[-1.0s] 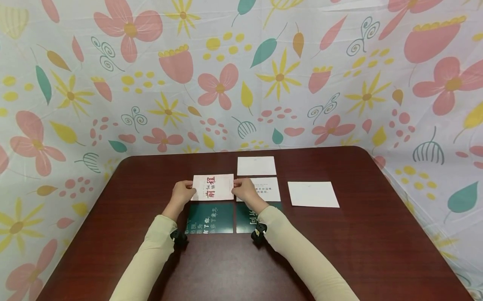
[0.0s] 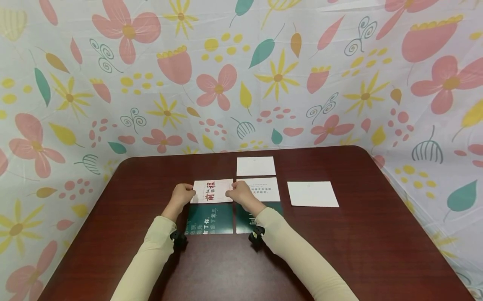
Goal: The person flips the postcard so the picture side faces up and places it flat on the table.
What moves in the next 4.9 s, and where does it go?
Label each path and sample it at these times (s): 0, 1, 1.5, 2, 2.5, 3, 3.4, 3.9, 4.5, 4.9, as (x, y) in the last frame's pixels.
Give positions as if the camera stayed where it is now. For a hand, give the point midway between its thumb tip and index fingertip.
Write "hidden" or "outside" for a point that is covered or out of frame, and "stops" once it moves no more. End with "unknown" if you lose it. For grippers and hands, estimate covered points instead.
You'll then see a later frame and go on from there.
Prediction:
left hand: (201, 190) (213, 176) (232, 165) (242, 164) (244, 165) (244, 164) (244, 162) (243, 156) (244, 155) (246, 160)
right hand: (238, 189) (250, 175) (272, 159) (282, 161) (282, 163) (280, 163) (282, 158) (283, 151) (284, 154) (283, 158)

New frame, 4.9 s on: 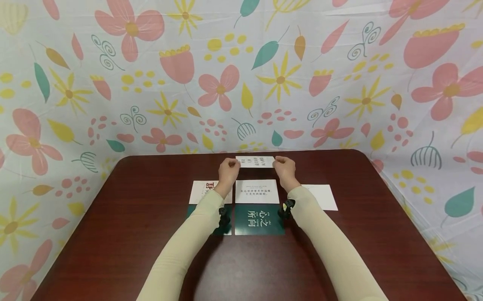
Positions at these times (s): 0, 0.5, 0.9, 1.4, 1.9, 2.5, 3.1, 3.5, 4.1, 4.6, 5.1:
left hand: (246, 161) (245, 166) (244, 167) (245, 167) (246, 167) (245, 164) (274, 171) (291, 183) (297, 192) (298, 195) (296, 191)
right hand: (283, 160) (283, 163) (282, 165) (281, 166) (282, 166) (283, 164) (301, 165) (324, 171) (343, 186) stops

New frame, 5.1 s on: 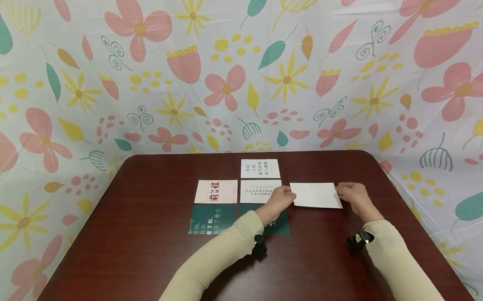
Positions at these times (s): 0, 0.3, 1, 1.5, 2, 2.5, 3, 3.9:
white postcard with faint gray lettering: (315, 195) (312, 191) (308, 177) (308, 173) (309, 176) (310, 180) (310, 185) (308, 189)
left hand: (301, 192) (298, 188) (294, 178) (295, 177) (296, 177) (296, 181) (298, 185) (298, 189)
right hand: (346, 186) (343, 182) (339, 168) (345, 165) (341, 171) (339, 178) (339, 185) (337, 189)

